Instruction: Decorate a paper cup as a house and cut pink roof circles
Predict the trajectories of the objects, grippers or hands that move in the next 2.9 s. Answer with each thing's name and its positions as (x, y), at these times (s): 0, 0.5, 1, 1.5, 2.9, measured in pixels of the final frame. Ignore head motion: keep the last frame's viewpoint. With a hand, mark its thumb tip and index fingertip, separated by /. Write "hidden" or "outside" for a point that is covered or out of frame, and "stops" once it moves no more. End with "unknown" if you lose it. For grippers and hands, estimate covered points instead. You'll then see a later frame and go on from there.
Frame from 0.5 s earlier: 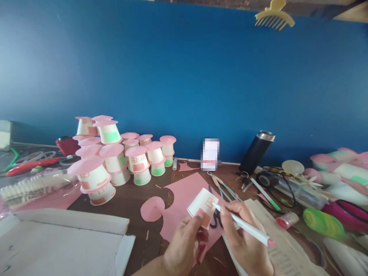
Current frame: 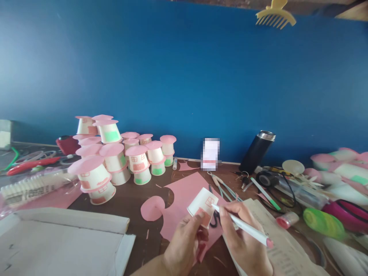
white paper cup with house drawing: (203, 205) (203, 205) (201, 205) (201, 203) (212, 201)
white marker with pink end: (243, 225) (242, 225) (247, 229) (248, 227) (233, 208)
left hand: (202, 208)/(205, 223) (203, 208)/(205, 222) (198, 206)/(200, 218) (199, 204)/(200, 213) (213, 220)/(214, 218)
right hand: (223, 211)/(222, 214) (221, 212)/(221, 216) (226, 214)/(223, 211) (229, 212)/(227, 205) (220, 200)/(222, 190)

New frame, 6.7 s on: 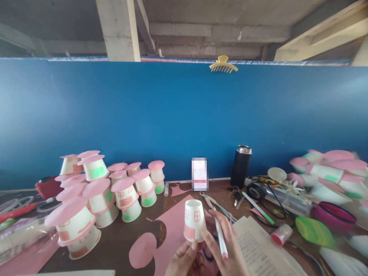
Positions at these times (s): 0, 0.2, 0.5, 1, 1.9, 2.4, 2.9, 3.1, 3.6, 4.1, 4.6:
white marker with pink end: (220, 236) (222, 235) (222, 234) (227, 231) (225, 265) (226, 262) (225, 259) (225, 259) (225, 258) stops
left hand: (198, 239)/(199, 242) (195, 237)/(193, 238) (196, 238)/(197, 242) (197, 240)/(200, 246) (197, 241)/(206, 244) (199, 242)/(206, 248) (198, 242)/(206, 248) (196, 241)/(205, 251) (197, 240)/(207, 245) (194, 240)/(205, 244) (192, 238)/(199, 242)
right hand: (208, 229)/(209, 213) (211, 227)/(211, 212) (211, 227)/(210, 213) (218, 223)/(217, 206) (207, 254)/(203, 253) (208, 253)/(205, 252) (208, 250)/(204, 252) (208, 251)/(204, 252) (208, 250)/(205, 250) (208, 248)/(204, 248) (208, 247)/(206, 251)

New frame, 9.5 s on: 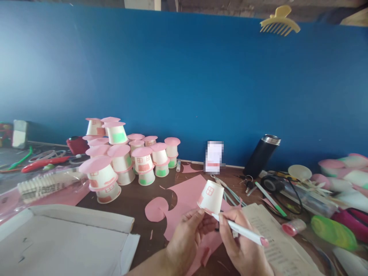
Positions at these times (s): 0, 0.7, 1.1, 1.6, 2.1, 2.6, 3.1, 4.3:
white paper cup with house drawing: (211, 197) (210, 198) (211, 193) (217, 196) (215, 197) (203, 191) (194, 192) (189, 206)
white marker with pink end: (239, 228) (242, 227) (247, 206) (240, 208) (239, 209) (238, 204) (235, 206) (244, 210)
pink marker cap: (206, 257) (206, 257) (206, 257) (206, 257) (206, 257) (206, 257) (206, 257) (207, 247)
left hand: (207, 209)/(211, 214) (204, 209)/(209, 212) (206, 208)/(207, 209) (212, 212)/(215, 212) (212, 213)/(210, 214) (206, 207)/(201, 206) (191, 205)/(189, 203) (207, 241)/(204, 248)
right hand: (222, 220)/(219, 222) (223, 218)/(221, 220) (235, 197)/(233, 187) (227, 202)/(218, 194) (228, 204)/(226, 188) (232, 203)/(233, 187) (228, 203)/(228, 188) (237, 203)/(224, 192)

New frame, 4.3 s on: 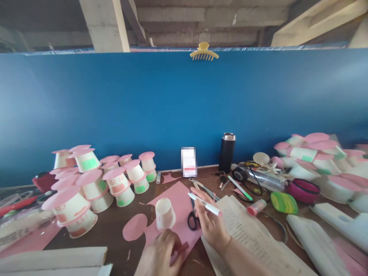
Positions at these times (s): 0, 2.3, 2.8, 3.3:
white marker with pink end: (205, 204) (222, 182) (230, 184) hidden
right hand: (198, 199)/(191, 192) (215, 176)/(213, 189) (218, 182)/(220, 182) unknown

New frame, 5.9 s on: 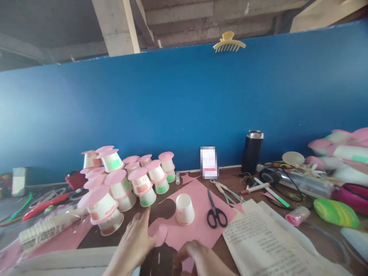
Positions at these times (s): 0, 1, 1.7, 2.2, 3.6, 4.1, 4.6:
pink paper circle: (159, 234) (159, 233) (162, 229) (152, 203) (161, 204) (166, 209) (169, 208)
left hand: (150, 234)/(151, 207) (144, 225)/(148, 211) (155, 224)/(153, 212) (147, 204)/(141, 195) (158, 210)/(153, 204) (160, 213)/(161, 204) (173, 208)/(170, 199)

